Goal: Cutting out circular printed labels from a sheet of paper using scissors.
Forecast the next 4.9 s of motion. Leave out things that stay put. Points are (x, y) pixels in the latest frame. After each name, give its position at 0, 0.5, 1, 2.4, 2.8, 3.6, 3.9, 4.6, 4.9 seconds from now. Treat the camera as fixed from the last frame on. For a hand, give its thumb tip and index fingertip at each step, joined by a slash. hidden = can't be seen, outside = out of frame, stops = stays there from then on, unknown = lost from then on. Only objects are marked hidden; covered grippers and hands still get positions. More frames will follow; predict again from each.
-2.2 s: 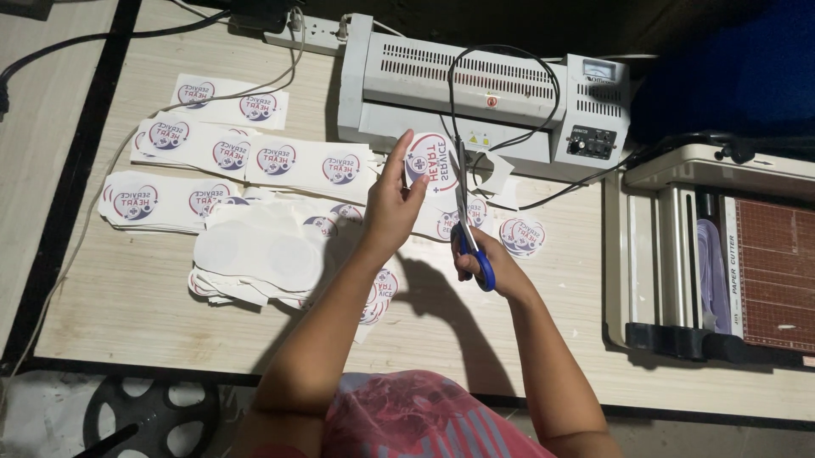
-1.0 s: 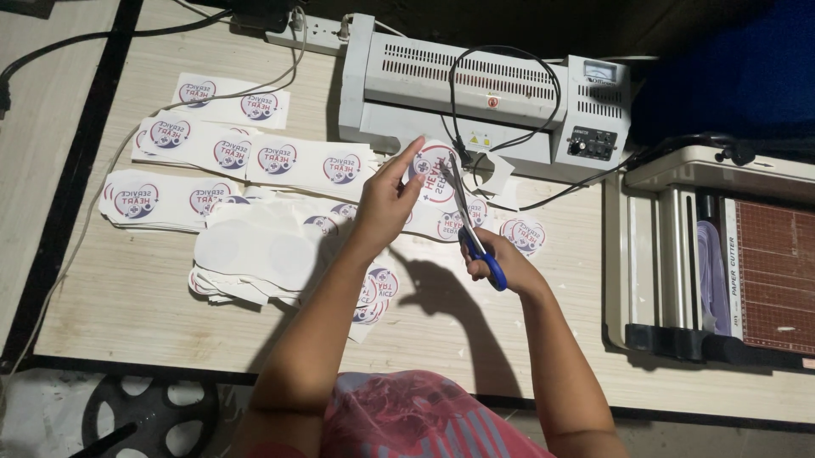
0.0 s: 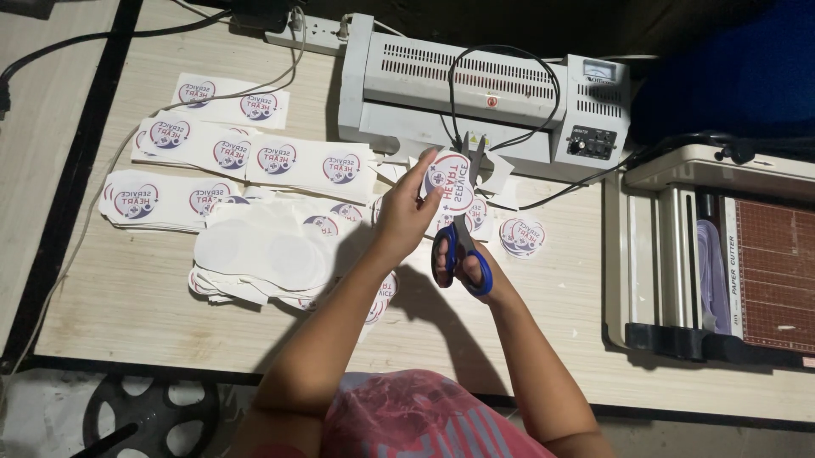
round Heart Service label: (450, 183) (448, 183) (442, 182) (429, 184) (434, 189) (429, 192) (424, 190) (425, 180) (434, 183)
left hand: (442, 189)/(432, 149) (442, 189)/(432, 148) (430, 182)/(422, 162) (416, 171)/(418, 148) (423, 177)/(426, 163) (412, 175)/(420, 165) (410, 169)/(416, 161) (431, 184)/(437, 188) (443, 189)/(443, 191)
right hand: (478, 264)/(441, 252) (468, 259)/(444, 251) (463, 263)/(456, 255) (460, 269)/(460, 262) (471, 270)/(459, 257) (460, 269)/(457, 260) (457, 275)/(461, 265) (452, 272)/(451, 264) (463, 269)/(451, 256)

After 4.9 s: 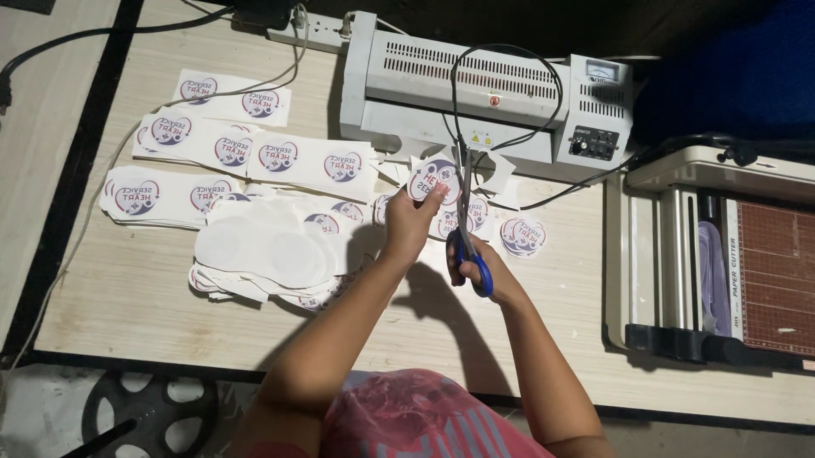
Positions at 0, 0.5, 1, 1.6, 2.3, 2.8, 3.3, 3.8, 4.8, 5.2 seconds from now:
left hand: (444, 188)/(444, 190) (438, 183)/(438, 189) (441, 186)/(439, 195) (433, 182)/(435, 188) (439, 187)/(439, 191) (432, 184)/(413, 207) (427, 177)/(415, 199) (436, 183)/(433, 194) (430, 184)/(430, 170) (432, 188)/(434, 168)

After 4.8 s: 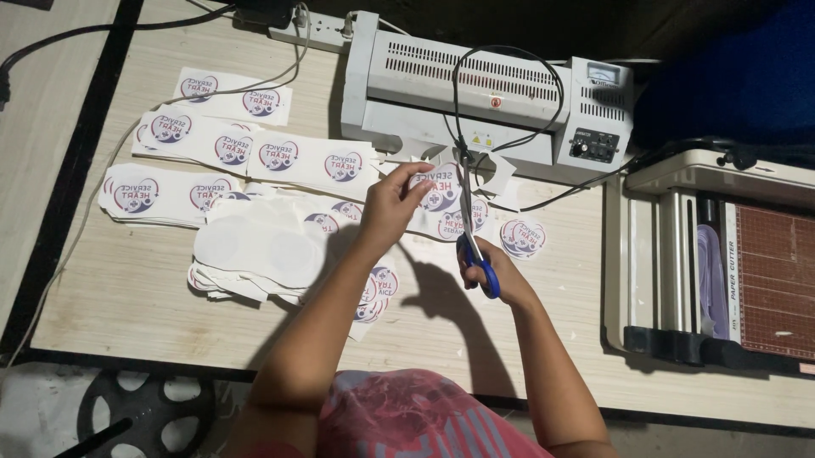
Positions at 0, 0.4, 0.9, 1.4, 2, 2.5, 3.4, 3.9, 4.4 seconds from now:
blue-handled scissors: (470, 239) (469, 238) (468, 239) (469, 239) (473, 240) (467, 240) (542, 227) (476, 207) (503, 210)
round Heart Service label: (437, 188) (438, 190) (433, 191) (435, 193) (430, 195) (428, 193) (525, 232) stops
left hand: (432, 185)/(432, 170) (435, 189)/(436, 168) (428, 186)/(428, 167) (429, 187)/(432, 163) (427, 188)/(430, 157) (419, 190)/(421, 159) (435, 212)/(434, 201) (431, 243)/(433, 216) (424, 200)/(430, 191)
right hand: (468, 274)/(460, 259) (465, 268)/(460, 259) (466, 274)/(461, 263) (466, 271)/(461, 260) (474, 275)/(466, 260) (456, 269)/(462, 259) (534, 242)/(550, 237) (478, 230)/(485, 218) (485, 203)/(488, 209)

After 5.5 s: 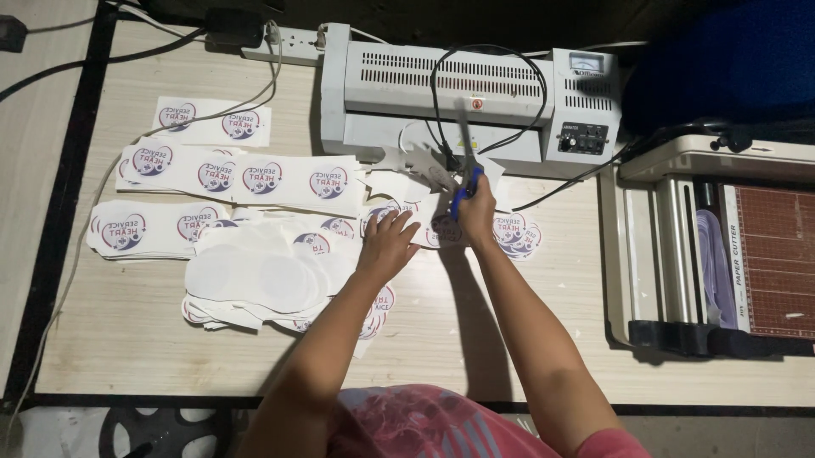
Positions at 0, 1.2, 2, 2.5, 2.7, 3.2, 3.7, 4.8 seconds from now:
blue-handled scissors: (467, 172) (469, 252) (475, 254) (471, 253) (470, 255) (471, 255) (472, 255) (488, 249)
Heart Service label on white paper: (385, 223) (431, 205) (441, 219) (431, 218) (432, 220) (436, 228) (417, 225) (441, 220)
left hand: (417, 247)/(416, 224) (419, 197)/(420, 206) (428, 208)/(419, 225) (416, 202)/(418, 193) (420, 203)/(420, 195) (430, 214)/(429, 200) (410, 200)/(408, 188) (428, 214)/(431, 196)
right hand: (457, 187)/(464, 182) (477, 301)/(451, 270) (484, 300)/(466, 277) (463, 296)/(463, 272) (468, 302)/(462, 273) (474, 302)/(460, 272) (465, 301)/(468, 278) (484, 296)/(481, 267)

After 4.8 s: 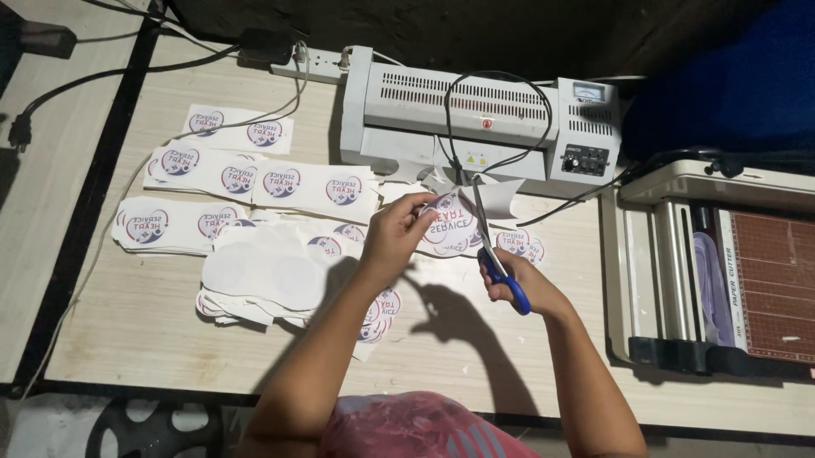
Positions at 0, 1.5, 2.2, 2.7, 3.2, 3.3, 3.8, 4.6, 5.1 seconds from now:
blue-handled scissors: (490, 254) (484, 260) (479, 261) (480, 225) (474, 233) (467, 249) (456, 262) (458, 261) (464, 263)
Heart Service label on white paper: (447, 223) (431, 224) (423, 225) (440, 255) (435, 214) (426, 211) stops
left hand: (436, 217)/(438, 200) (423, 209)/(424, 188) (417, 207)/(419, 189) (447, 242)/(449, 203) (437, 217)/(438, 209) (429, 215)/(431, 200) stops
right hand: (486, 297)/(483, 273) (478, 300)/(487, 284) (474, 300)/(478, 283) (457, 250)/(460, 248) (451, 251)/(453, 253) (452, 278)/(447, 264) (460, 307)/(441, 281) (460, 305)/(444, 282) (455, 302)/(456, 285)

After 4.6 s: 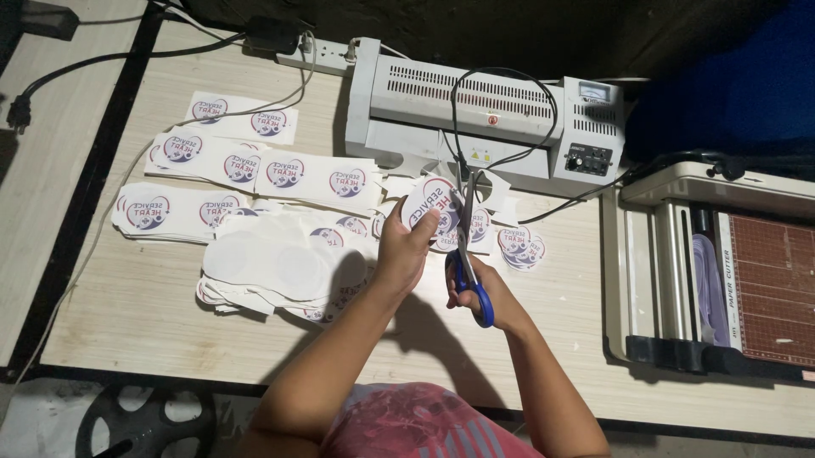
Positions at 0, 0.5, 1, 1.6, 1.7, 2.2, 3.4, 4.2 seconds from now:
blue-handled scissors: (465, 258) (470, 260) (499, 219) (476, 235) (465, 253) (459, 259) stops
Heart Service label on white paper: (432, 207) (433, 209) (449, 230) (428, 202) (421, 200) (424, 203) (420, 201) (428, 215)
left hand: (434, 211)/(433, 194) (436, 214)/(438, 195) (443, 241)/(441, 228) (429, 210)/(433, 202) (421, 204)/(426, 193) (425, 207)/(430, 195) (420, 205)/(424, 191) (431, 219)/(436, 203)
right hand: (466, 302)/(449, 278) (461, 299)/(460, 283) (468, 241)/(473, 232) (457, 265)/(456, 251) (468, 295)/(444, 267) (470, 304)/(445, 280) (463, 300)/(462, 280) (465, 299)/(456, 285)

